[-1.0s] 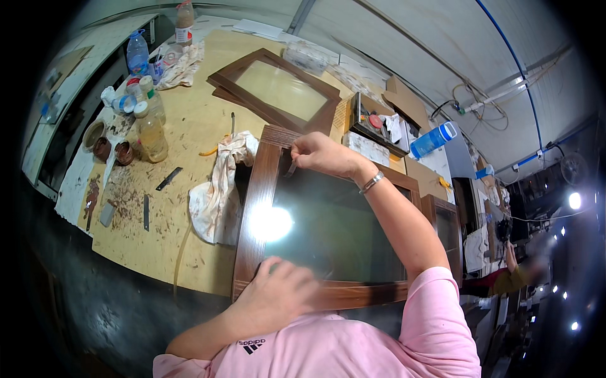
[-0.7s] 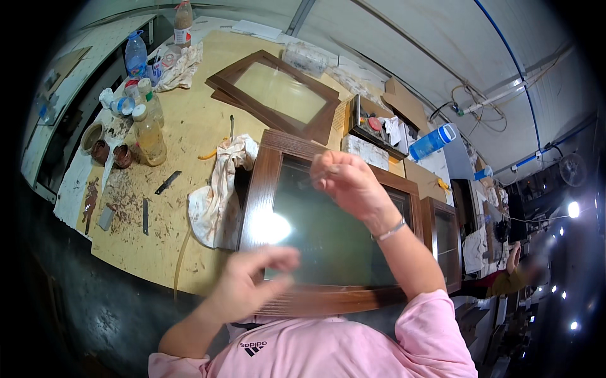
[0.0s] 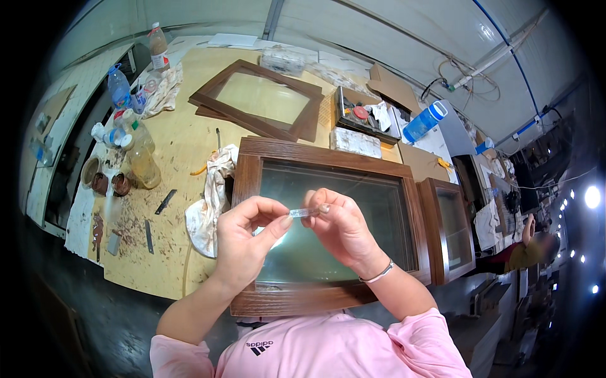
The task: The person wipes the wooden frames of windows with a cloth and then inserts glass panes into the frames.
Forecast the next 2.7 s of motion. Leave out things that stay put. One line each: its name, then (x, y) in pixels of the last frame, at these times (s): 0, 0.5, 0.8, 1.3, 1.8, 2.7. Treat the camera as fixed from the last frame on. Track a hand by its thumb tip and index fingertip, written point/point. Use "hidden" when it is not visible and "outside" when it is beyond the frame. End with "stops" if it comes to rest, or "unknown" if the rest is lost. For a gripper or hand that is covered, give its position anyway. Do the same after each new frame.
clear plastic strip: (302, 213) (267, 195) (264, 196) (258, 179) stops
left hand: (288, 221)/(286, 212) (256, 192)/(251, 195) (255, 198)/(250, 195) (257, 166)/(252, 162) (258, 168)/(254, 162) (254, 189)/(259, 177)
right hand: (319, 206)/(318, 212) (317, 243)/(305, 231) (338, 277)/(333, 274) (334, 281)/(331, 280) (331, 281)/(329, 280) (329, 282)/(327, 282)

